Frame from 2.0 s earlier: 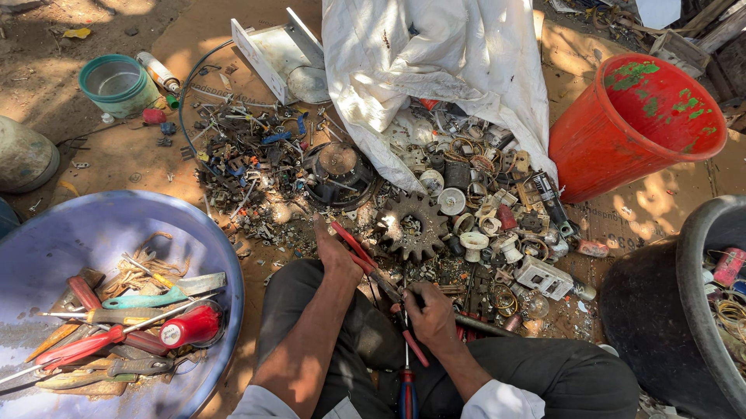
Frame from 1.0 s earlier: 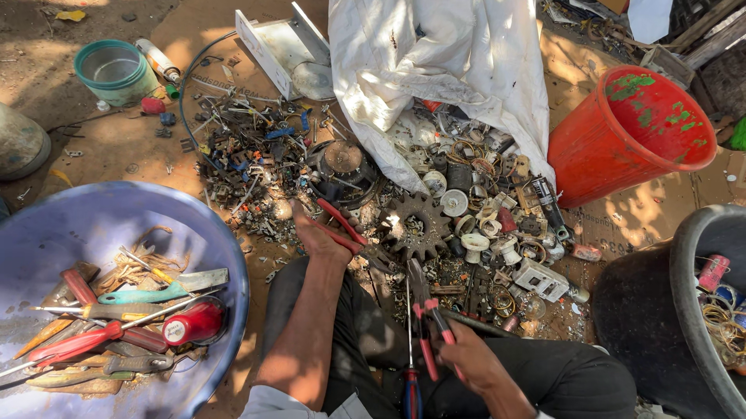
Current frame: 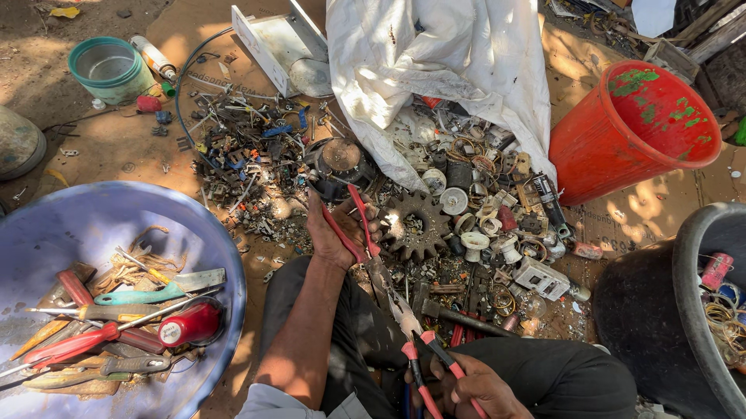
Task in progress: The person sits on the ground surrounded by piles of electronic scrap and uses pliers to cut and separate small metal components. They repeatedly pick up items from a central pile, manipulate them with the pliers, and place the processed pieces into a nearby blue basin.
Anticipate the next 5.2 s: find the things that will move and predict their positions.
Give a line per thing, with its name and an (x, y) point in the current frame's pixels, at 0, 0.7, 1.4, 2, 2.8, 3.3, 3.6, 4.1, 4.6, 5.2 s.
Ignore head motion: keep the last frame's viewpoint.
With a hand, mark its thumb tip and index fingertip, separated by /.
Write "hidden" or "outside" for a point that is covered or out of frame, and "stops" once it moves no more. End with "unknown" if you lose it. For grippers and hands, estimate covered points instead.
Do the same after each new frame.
red-handled cutting pliers: (364, 248) (360, 248) (364, 249) (361, 247) (372, 258) (372, 262) (375, 258) stops
pink-and-black-handled pliers: (420, 342) (435, 328) (422, 342) (435, 328) (401, 304) stops
small metal scrap component: hidden hidden hidden hidden (408, 294) (409, 292) (411, 288) (414, 281) stops
left hand: (305, 196)/(365, 200) (309, 203)/(347, 216) (313, 197)/(357, 211) (303, 203)/(343, 218) (320, 217)/(357, 225) (317, 220)/(355, 227) (320, 215)/(359, 223) (319, 216)/(345, 221) (315, 221)/(342, 225) (319, 219)/(342, 226)
right hand: (459, 386)/(436, 369) (449, 375)/(439, 332) (455, 392)/(432, 369) (448, 373)/(444, 336) (416, 295)/(417, 291) (415, 298)/(418, 294) (419, 290)/(416, 293) (421, 284)/(422, 279) (424, 275)/(420, 275) (422, 276)/(416, 276)

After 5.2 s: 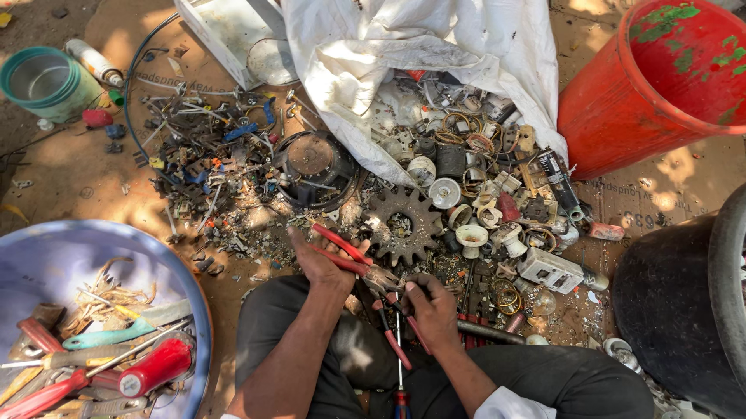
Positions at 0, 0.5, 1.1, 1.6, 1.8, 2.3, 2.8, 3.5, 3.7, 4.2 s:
red-handled cutting pliers: (357, 262) (356, 261) (370, 264) (313, 249) (328, 247) (323, 245) (316, 246) (330, 244) stops
small metal scrap component: (401, 285) (403, 286) (425, 296) hidden hidden hidden hidden hidden hidden hidden
left hand: (291, 234)/(322, 233) (289, 230)/(327, 225) (325, 222)/(334, 232) (268, 235)/(273, 231) (288, 229)/(293, 226) (285, 226)/(288, 225) (281, 226)/(288, 222) (296, 223)/(302, 216) (292, 225)/(299, 216) (289, 226)/(297, 217)
right hand: (409, 286)/(404, 284) (419, 284)/(418, 283) (435, 293)/(420, 285) outside outside (493, 314)/(497, 292) (371, 237)/(378, 227) (431, 292)/(426, 277) (389, 276)/(394, 278) (420, 271)/(420, 267)

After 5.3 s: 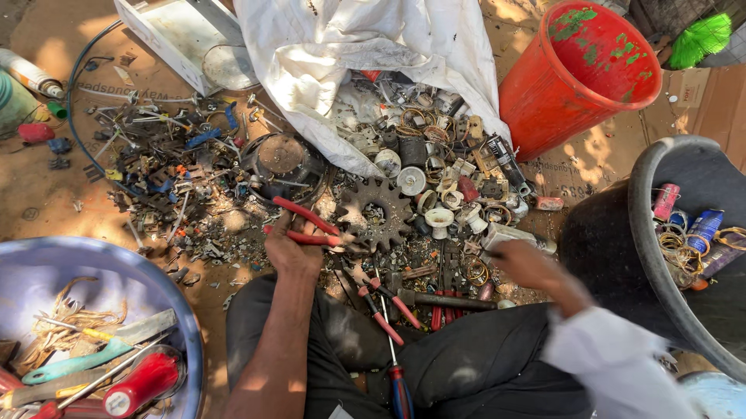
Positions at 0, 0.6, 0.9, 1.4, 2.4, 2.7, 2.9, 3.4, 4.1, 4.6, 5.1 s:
red-handled cutting pliers: (323, 234) (328, 233) (358, 237) (359, 238) (354, 239) (346, 242) (327, 240) (314, 240) (319, 246) stops
pink-and-black-handled pliers: (374, 294) (374, 294) (374, 294) (374, 294) (374, 294) (374, 294) (374, 294) (404, 306) (402, 331) (400, 331) (411, 315)
small metal scrap component: hidden hidden (409, 260) (408, 261) (404, 262) (393, 265) (378, 263) (369, 265) (363, 280) (363, 284) (364, 286)
left hand: (283, 215)/(290, 210) (288, 212)/(300, 206) (303, 209)/(317, 220) (307, 212)/(327, 211) (302, 211)/(318, 226) (298, 214)/(317, 224) (281, 206)/(305, 210) (256, 207)/(295, 205) (261, 201)/(301, 206) (266, 203)/(299, 211) (273, 205)/(299, 213)
right hand: (493, 263)/(492, 257) (431, 233)/(425, 231) (425, 257)/(419, 251) (416, 259)/(411, 255) (411, 259)/(404, 255) (401, 266)/(395, 260) (392, 288)/(399, 268) (423, 340)/(400, 313) (436, 373)/(400, 341) (428, 370)/(407, 354) (430, 345)/(419, 321)

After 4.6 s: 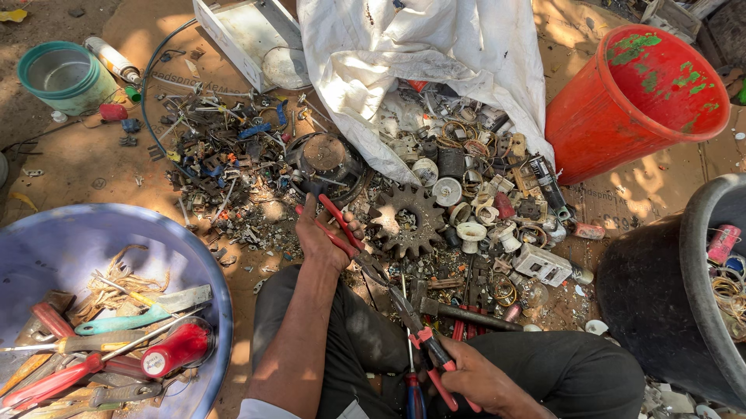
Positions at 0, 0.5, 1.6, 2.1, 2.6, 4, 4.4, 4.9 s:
pink-and-black-handled pliers: (421, 339) (433, 324) (445, 315) (444, 312) (445, 309) (431, 319) (434, 293) (427, 311)
small metal scrap component: (389, 285) (390, 287) (404, 259) (404, 264) (405, 267) (390, 281) (387, 269) (389, 265)
left hand: (306, 196)/(336, 207) (312, 199)/(336, 210) (338, 219)/(327, 192) (342, 223)/(327, 188) (342, 223)/(332, 186) (320, 205)/(324, 211) (307, 215)/(312, 223) (304, 207)/(311, 215)
right hand: (446, 381)/(426, 362) (450, 356)/(442, 330) (456, 352)/(444, 307) (454, 347)/(447, 310) (456, 343)/(453, 313) (446, 349)/(438, 318) (453, 313)/(448, 296) (445, 352)/(424, 321)

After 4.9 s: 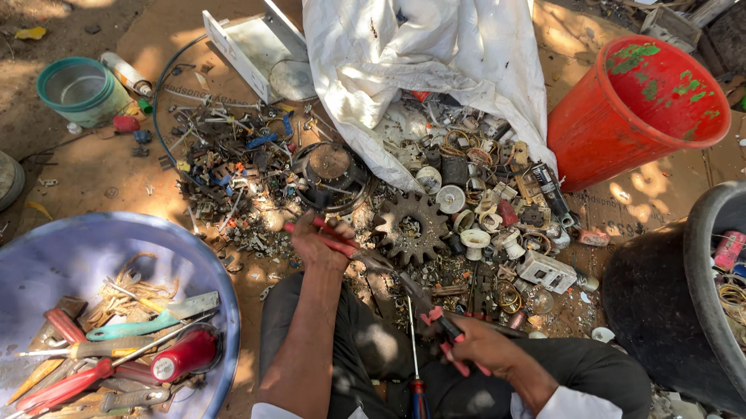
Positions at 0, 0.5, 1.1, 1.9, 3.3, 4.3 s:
red-handled cutting pliers: (345, 247) (347, 245) (348, 246) (342, 246) (382, 259) (388, 255)
pink-and-black-handled pliers: (434, 318) (434, 328) (433, 330) (439, 304) (430, 288) (430, 288)
small metal scrap component: (395, 271) (394, 279) (392, 281) (394, 271) (436, 274) (438, 272)
left hand: (311, 214)/(318, 222) (317, 210)/(325, 213) (319, 208)/(326, 209) (302, 219)/(313, 228) (342, 233)/(358, 240) (348, 228)/(357, 233)
right hand: (452, 359)/(430, 328) (466, 365)/(432, 350) (467, 366)/(435, 351) (453, 334)/(442, 300) (444, 283)/(445, 273) (446, 277)/(445, 267)

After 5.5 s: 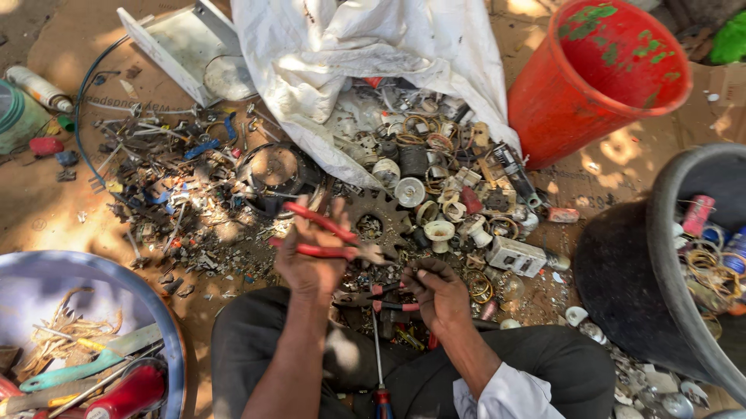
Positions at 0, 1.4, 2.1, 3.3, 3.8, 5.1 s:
red-handled cutting pliers: (343, 244) hidden (368, 258) (313, 248) (324, 250) (344, 254)
left hand: (290, 227)/(308, 197) (365, 211)/(370, 197) (332, 239)/(348, 230) (280, 231)/(279, 214) (290, 233)/(290, 212) (290, 224)/(310, 228)
right hand: (424, 272)/(424, 264) outside (530, 330)/(524, 318) (403, 304)/(404, 300) (423, 247)/(419, 240) (405, 271)/(401, 265)

